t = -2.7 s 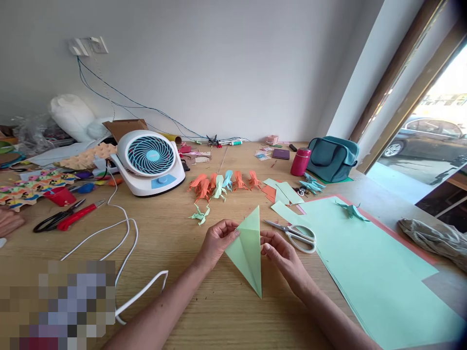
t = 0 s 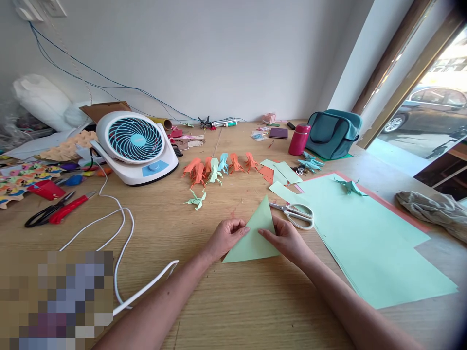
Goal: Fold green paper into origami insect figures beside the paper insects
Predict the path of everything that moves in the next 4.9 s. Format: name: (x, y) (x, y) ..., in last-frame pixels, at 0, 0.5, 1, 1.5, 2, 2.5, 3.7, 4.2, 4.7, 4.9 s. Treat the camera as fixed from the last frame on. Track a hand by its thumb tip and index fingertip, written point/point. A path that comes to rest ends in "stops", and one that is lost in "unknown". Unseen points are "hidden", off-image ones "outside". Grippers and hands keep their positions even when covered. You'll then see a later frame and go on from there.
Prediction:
light green folded paper triangle: (257, 239) (258, 237) (256, 236) (253, 236) (246, 240) (245, 243) (253, 224) (253, 218) (247, 211) (249, 210)
left hand: (253, 228)/(246, 238) (252, 230)/(247, 241) (249, 229)/(251, 239) (249, 228)/(252, 234) (249, 224)/(250, 230) (250, 223)/(250, 228) (248, 219)/(242, 213) (252, 223)/(243, 233) (248, 218)/(238, 228) (250, 219)/(240, 228)
right hand: (258, 231)/(258, 229) (261, 227)/(259, 218) (262, 230)/(258, 217) (263, 231)/(260, 228) (265, 235)/(247, 230) (268, 237)/(245, 234) (244, 240)/(251, 251) (256, 226)/(257, 239) (247, 241)/(250, 247) (247, 245)/(252, 251)

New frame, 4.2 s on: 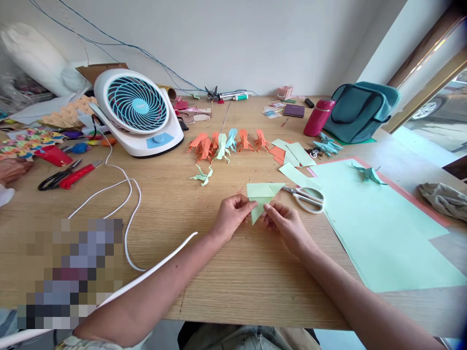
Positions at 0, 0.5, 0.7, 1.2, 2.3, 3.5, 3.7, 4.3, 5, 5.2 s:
light green folded paper triangle: (261, 196) (256, 189) (257, 189) (259, 189) (261, 198) (252, 188) stops
left hand: (260, 202)/(249, 211) (257, 196)/(245, 206) (259, 198)/(247, 206) (259, 199)/(248, 208) (267, 211)/(264, 208) (259, 202)/(256, 194) (258, 199)/(255, 195) (259, 203)/(256, 203) (264, 209)/(257, 213) (264, 208)/(257, 213)
right hand: (264, 205)/(263, 218) (254, 219)/(256, 225) (253, 222)/(257, 228) (253, 221)/(258, 224) (264, 206)/(269, 210) (263, 205)/(265, 214) (258, 213)/(260, 221) (258, 213)/(263, 219) stops

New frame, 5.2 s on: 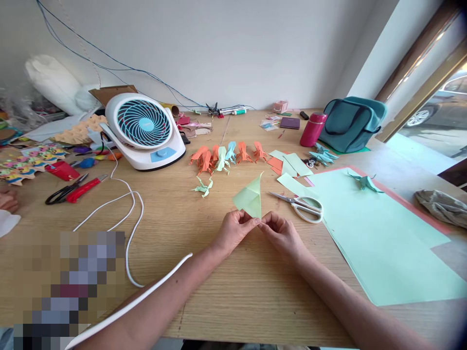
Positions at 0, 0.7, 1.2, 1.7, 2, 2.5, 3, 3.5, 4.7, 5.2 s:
light green folded paper triangle: (251, 197) (255, 200) (255, 199) (260, 203) (259, 202) (265, 209) (267, 211) (267, 213) (260, 209) (261, 210)
left hand: (263, 219)/(256, 223) (262, 218)/(254, 224) (260, 214)/(251, 220) (263, 218)/(256, 222) (259, 212)/(248, 221) (263, 218)/(257, 222) (262, 215)/(255, 220) (259, 215)/(251, 221) (254, 211)/(246, 218) (254, 212)/(248, 217)
right hand: (256, 224)/(262, 228) (256, 224)/(262, 229) (258, 221)/(265, 229) (258, 222)/(268, 230) (258, 222)/(270, 230) (257, 225)/(266, 231) (256, 225)/(267, 234) (255, 225)/(269, 236) (263, 217)/(266, 224) (265, 214)/(271, 228)

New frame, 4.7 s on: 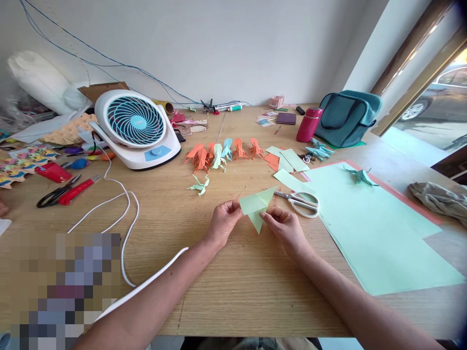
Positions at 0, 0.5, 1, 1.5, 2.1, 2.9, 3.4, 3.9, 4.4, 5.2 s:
left hand: (251, 207)/(242, 215) (250, 209)/(244, 214) (252, 208)/(246, 215) (251, 208)/(247, 213) (247, 206)/(244, 211) (244, 203)/(243, 208) (243, 203)/(242, 208) (243, 202)/(242, 206) (262, 216)/(256, 218) (263, 220)/(263, 220)
right hand: (260, 213)/(263, 221) (262, 210)/(268, 225) (263, 210)/(269, 224) (264, 210)/(271, 224) (264, 211)/(269, 224) (264, 212)/(266, 223) (264, 212)/(266, 223) (263, 213)/(266, 224) (263, 212)/(267, 224) (271, 206)/(265, 208)

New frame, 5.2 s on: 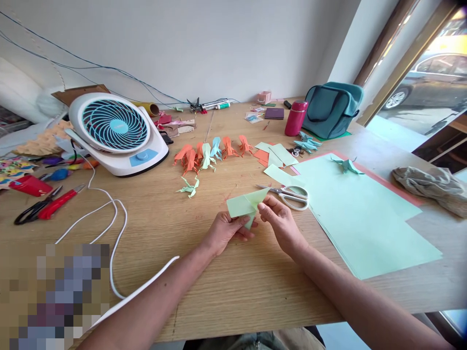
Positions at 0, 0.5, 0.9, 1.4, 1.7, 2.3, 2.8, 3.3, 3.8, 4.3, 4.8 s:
light green folded paper triangle: (247, 205) (252, 211) (251, 207) (238, 199) (244, 201) (240, 220) (239, 222) stops
left hand: (253, 217)/(254, 218) (256, 225)/(256, 231) (254, 221)/(251, 222) (247, 212)/(240, 212) (253, 215)/(247, 209) (238, 206)/(245, 200) (239, 207)/(245, 203) (237, 204)/(244, 204) stops
right hand: (259, 203)/(255, 205) (272, 193)/(272, 196) (273, 192)/(275, 195) (259, 204)/(254, 201) (248, 212)/(251, 217) (256, 225)/(259, 228) (256, 228)/(259, 232) stops

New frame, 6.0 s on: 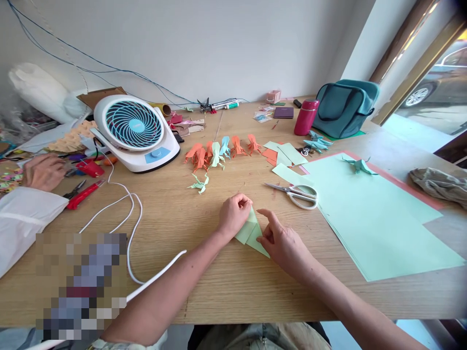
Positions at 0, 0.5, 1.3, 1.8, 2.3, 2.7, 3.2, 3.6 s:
left hand: (248, 203)/(251, 208) (252, 205)/(253, 209) (252, 211)/(257, 209) (253, 214)/(255, 213) (258, 221)/(261, 217) (260, 227)/(263, 216) (260, 229)/(261, 216) (259, 227)/(259, 219)
right hand: (264, 239)/(258, 216) (266, 238)/(255, 224) (264, 238)/(255, 225) (266, 242)/(263, 243) (268, 246)/(264, 250) (268, 257)/(261, 256) stops

